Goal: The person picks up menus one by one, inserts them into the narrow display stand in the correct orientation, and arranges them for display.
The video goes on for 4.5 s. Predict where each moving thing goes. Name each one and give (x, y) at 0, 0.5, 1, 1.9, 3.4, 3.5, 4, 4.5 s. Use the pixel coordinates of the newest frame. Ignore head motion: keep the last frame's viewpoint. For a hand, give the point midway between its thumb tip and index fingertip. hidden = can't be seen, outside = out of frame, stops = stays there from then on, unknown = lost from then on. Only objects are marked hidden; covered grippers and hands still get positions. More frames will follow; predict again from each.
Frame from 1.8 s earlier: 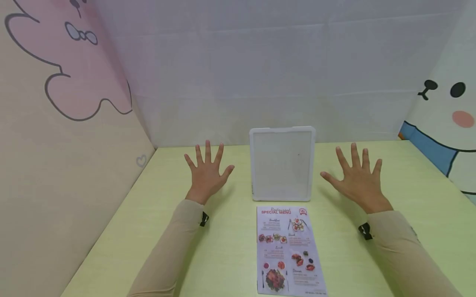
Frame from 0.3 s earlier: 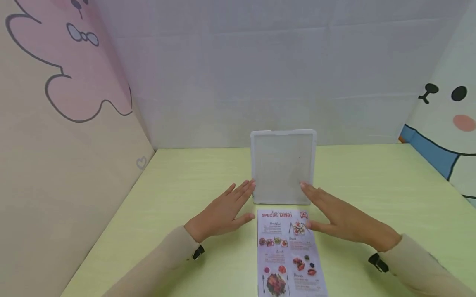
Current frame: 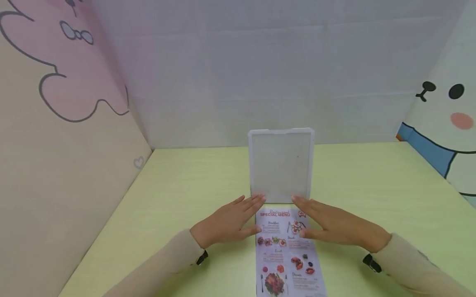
right hand: (295, 215) (294, 225) (295, 230) (295, 231) (294, 224) (295, 223) (299, 223) (297, 227)

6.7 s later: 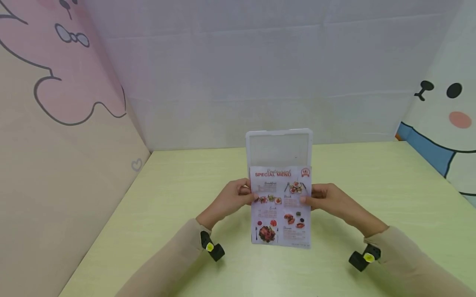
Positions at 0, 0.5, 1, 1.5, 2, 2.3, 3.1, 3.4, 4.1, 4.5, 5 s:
printed restaurant special menu sheet: (280, 207) (280, 198) (280, 187) (281, 177) (282, 170) (283, 165) (282, 138) (282, 134) (281, 130) stops
left hand: (256, 194) (255, 187) (254, 178) (255, 171) (259, 178) (259, 179) (257, 157) (258, 154) (256, 152) (257, 150) (255, 148)
right hand: (298, 197) (296, 200) (295, 203) (295, 196) (296, 190) (296, 185) (297, 159) (297, 156) (296, 151) (296, 151) (295, 147)

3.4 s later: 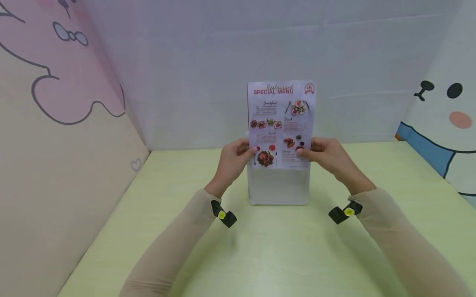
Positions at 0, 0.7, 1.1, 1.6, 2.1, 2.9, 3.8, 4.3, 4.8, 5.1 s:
left hand: (256, 146) (255, 143) (255, 142) (254, 140) (254, 143) (254, 144) (253, 143) (253, 143) (254, 137) (254, 137)
right hand: (296, 149) (295, 144) (295, 143) (294, 140) (294, 140) (295, 142) (296, 141) (295, 135) stops

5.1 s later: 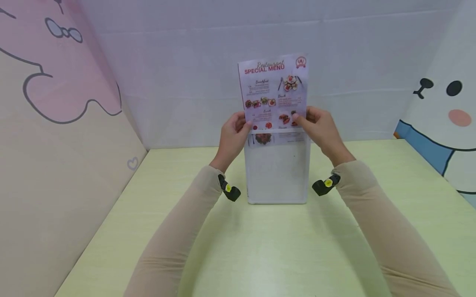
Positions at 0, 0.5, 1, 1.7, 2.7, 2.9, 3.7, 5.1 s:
printed restaurant special menu sheet: (275, 102) (277, 105) (277, 108) (277, 109) (276, 110) (276, 112) (276, 112) (277, 119)

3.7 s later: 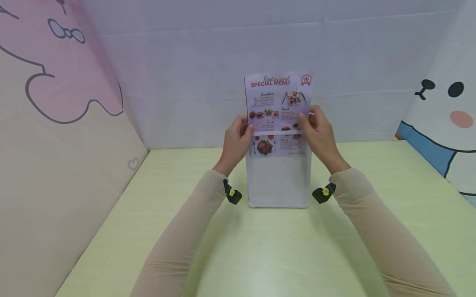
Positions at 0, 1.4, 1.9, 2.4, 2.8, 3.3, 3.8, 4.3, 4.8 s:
printed restaurant special menu sheet: (279, 116) (279, 122) (279, 123) (278, 126) stops

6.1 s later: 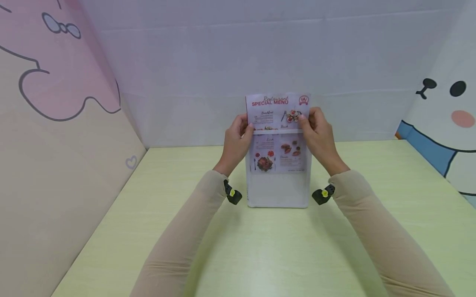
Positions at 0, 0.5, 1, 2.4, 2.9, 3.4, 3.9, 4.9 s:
printed restaurant special menu sheet: (278, 134) (277, 137) (277, 137) (277, 139) (277, 142) (277, 143) stops

